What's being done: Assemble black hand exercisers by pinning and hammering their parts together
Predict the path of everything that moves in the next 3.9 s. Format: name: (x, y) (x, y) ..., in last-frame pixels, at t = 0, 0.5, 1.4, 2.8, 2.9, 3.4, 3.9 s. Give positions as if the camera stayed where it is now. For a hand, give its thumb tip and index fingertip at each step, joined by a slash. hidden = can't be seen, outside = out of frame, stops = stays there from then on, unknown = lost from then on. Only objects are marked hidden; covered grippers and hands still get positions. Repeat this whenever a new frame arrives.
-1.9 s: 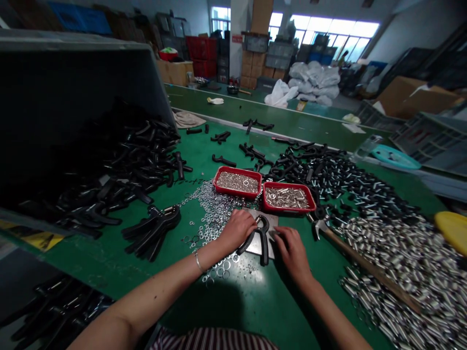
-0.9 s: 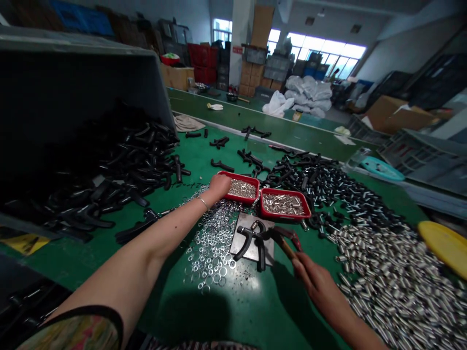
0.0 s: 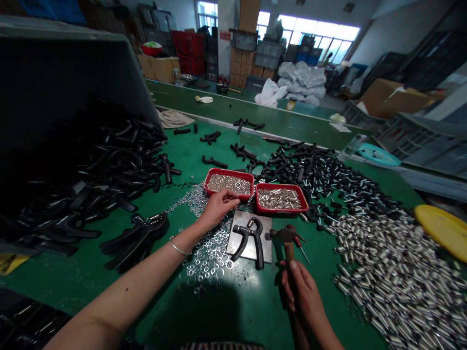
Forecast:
black hand exerciser: (250, 241) (252, 240) (255, 238) (144, 230) (147, 234) stops
wooden-handled claw hammer: (292, 272) (289, 274) (288, 223) (291, 266) (287, 270) (302, 293) (302, 293)
left hand: (238, 199)/(237, 196) (255, 215)/(253, 217) (253, 238)/(255, 234) (142, 244)/(152, 229) (165, 249)/(178, 235) (184, 237)/(187, 236) (225, 250)/(226, 239)
right hand: (291, 262)/(282, 265) (287, 261)/(279, 263) (286, 233)/(281, 234) (291, 283)/(289, 264) (293, 283)/(290, 266) (322, 224)/(330, 226) (414, 223)/(398, 227)

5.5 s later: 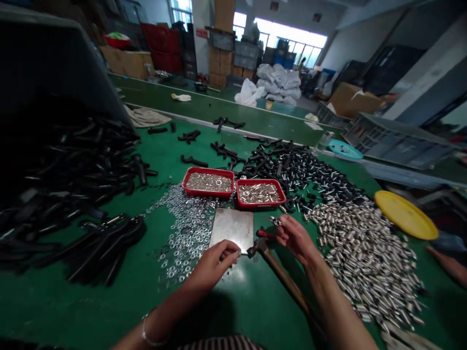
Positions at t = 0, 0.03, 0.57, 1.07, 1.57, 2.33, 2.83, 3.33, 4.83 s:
steel coil spring: (276, 222) (271, 222) (237, 234) (230, 253) (235, 256) (239, 237) (249, 234) (248, 235) (205, 217)
black exerciser handle with spring socket: hidden hidden hidden hidden hidden hidden (71, 167) hidden (212, 235)
left hand: (239, 253)/(241, 252) (239, 252)/(242, 250) (228, 245)/(232, 242) (226, 254)/(226, 251) (232, 260)/(231, 256) (123, 200)/(120, 199) (92, 176)/(80, 165) unknown
right hand: (283, 218)/(283, 221) (279, 220)/(279, 222) (243, 232)/(244, 229) (237, 255)/(236, 249) (240, 260)/(239, 251) (236, 244)/(239, 232) (246, 235)/(248, 231) (247, 236)/(249, 233) (222, 222)/(219, 222)

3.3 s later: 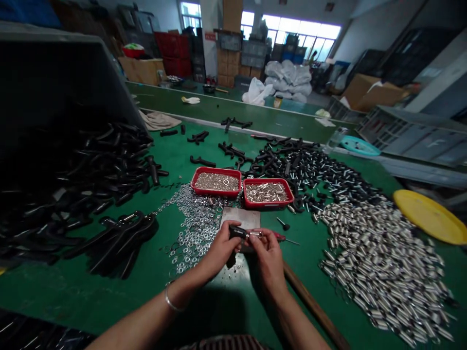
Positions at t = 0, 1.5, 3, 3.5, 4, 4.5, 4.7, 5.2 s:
steel coil spring: (255, 234) (214, 215) (232, 215) (231, 218) (230, 218) (241, 232) (235, 221) (234, 225)
black exerciser handle with spring socket: hidden (222, 234) (235, 240) (237, 242) (237, 234) (241, 237) (241, 242) (241, 238)
black-knobbed adjusting screw: (282, 224) (282, 224) (254, 229) (246, 234) (244, 236) (247, 237) stops
right hand: (254, 235)/(255, 232) (228, 221)/(226, 221) (257, 234)/(258, 228) (248, 236)/(247, 239) (242, 236)/(242, 244) (248, 235)/(242, 256) (246, 241)/(248, 248) (247, 241)/(248, 242)

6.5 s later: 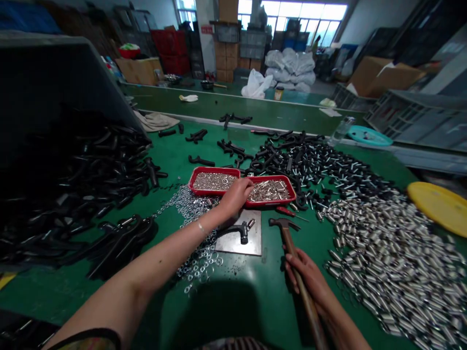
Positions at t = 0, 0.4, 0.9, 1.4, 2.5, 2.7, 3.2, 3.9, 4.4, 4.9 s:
wooden-handled claw hammer: (296, 267) (294, 271) (283, 242) (283, 258) stops
steel coil spring: (251, 224) (250, 223) (251, 225) (259, 230) (262, 224) (257, 231) (250, 233) hidden hidden hidden
black exerciser handle with spring socket: (237, 230) (242, 233) (242, 233) (244, 234) (250, 236) (247, 250) (246, 271) (248, 266) (238, 271) (234, 241)
black exerciser handle with curved hook: (201, 161) (201, 161) (201, 161) (201, 161) (194, 145) (184, 141) (224, 254) (239, 237) (241, 238) (227, 227)
left hand: (253, 188)/(254, 190) (247, 218)/(241, 221) (250, 248)/(245, 208) (254, 253)/(245, 213) (200, 147)/(197, 148) (190, 139)/(193, 132) (235, 236)/(237, 245) (240, 239)/(240, 234) (248, 262)/(238, 238) (254, 188)/(253, 191)
right hand: (288, 254)/(285, 247) (288, 256)/(282, 255) (285, 254)/(281, 247) (275, 241)/(276, 227) (261, 220)/(255, 224) (256, 228)/(249, 239) (249, 240)/(249, 242) (251, 240)/(250, 244) (241, 243)/(240, 244) (263, 190)/(265, 193)

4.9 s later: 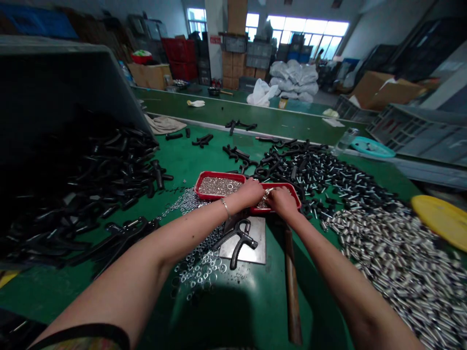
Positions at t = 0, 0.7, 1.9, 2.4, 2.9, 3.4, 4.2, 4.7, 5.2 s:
wooden-handled claw hammer: (291, 272) (291, 272) (288, 274) (283, 246) (261, 250) (287, 285) stops
red-handled screwdriver: (294, 218) (294, 218) (294, 218) (294, 218) (294, 218) (294, 218) (296, 220) (270, 219) (259, 224)
black exerciser handle with spring socket: (239, 247) (239, 247) (234, 249) (236, 249) (239, 246) (253, 253) stops
black exerciser handle with curved hook: (231, 233) (231, 233) (235, 231) (239, 229) (236, 231) (239, 245) (240, 236) stops
left hand: (259, 194)/(259, 197) (249, 208)/(247, 209) (240, 230)/(234, 232) (247, 234)/(241, 233) (239, 247)/(233, 217) (232, 229)/(232, 213) (244, 245)/(242, 230) stops
right hand: (269, 197)/(270, 199) (276, 211)/(271, 211) (274, 234)/(282, 229) (282, 252)/(283, 247) (265, 259)/(266, 259) (303, 243)/(302, 240) (299, 227)/(301, 226) (261, 220)/(262, 221) (251, 228)/(253, 227)

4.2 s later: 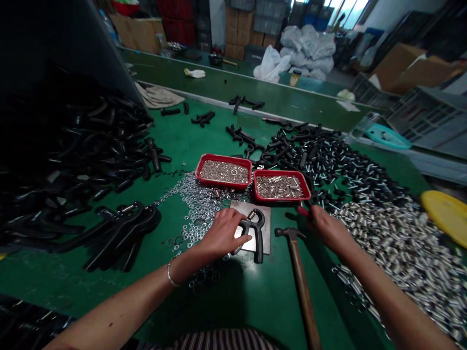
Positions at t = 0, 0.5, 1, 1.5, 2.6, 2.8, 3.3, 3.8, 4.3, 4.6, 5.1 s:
red-handled screwdriver: (304, 212) (279, 211) (266, 214) (285, 206) (280, 197) (307, 210) (314, 222) (321, 234) stops
left hand: (250, 236)/(247, 220) (250, 236)/(246, 221) (251, 236)/(246, 221) (251, 236)/(246, 220) (252, 235)/(245, 221) (251, 239)/(245, 220) (216, 167)/(216, 170) (216, 165)/(216, 166) (218, 167)/(218, 167) (216, 169)/(218, 170) (214, 167)/(215, 166)
right hand: (308, 219)/(310, 218) (271, 211)/(270, 213) (259, 219)/(260, 218) (281, 204)/(280, 205) (284, 191)/(269, 198) (308, 207)/(300, 209) (277, 193)/(276, 197) (235, 173)/(236, 173) (259, 188)/(259, 190) (264, 229)/(266, 229) (255, 226)/(252, 227)

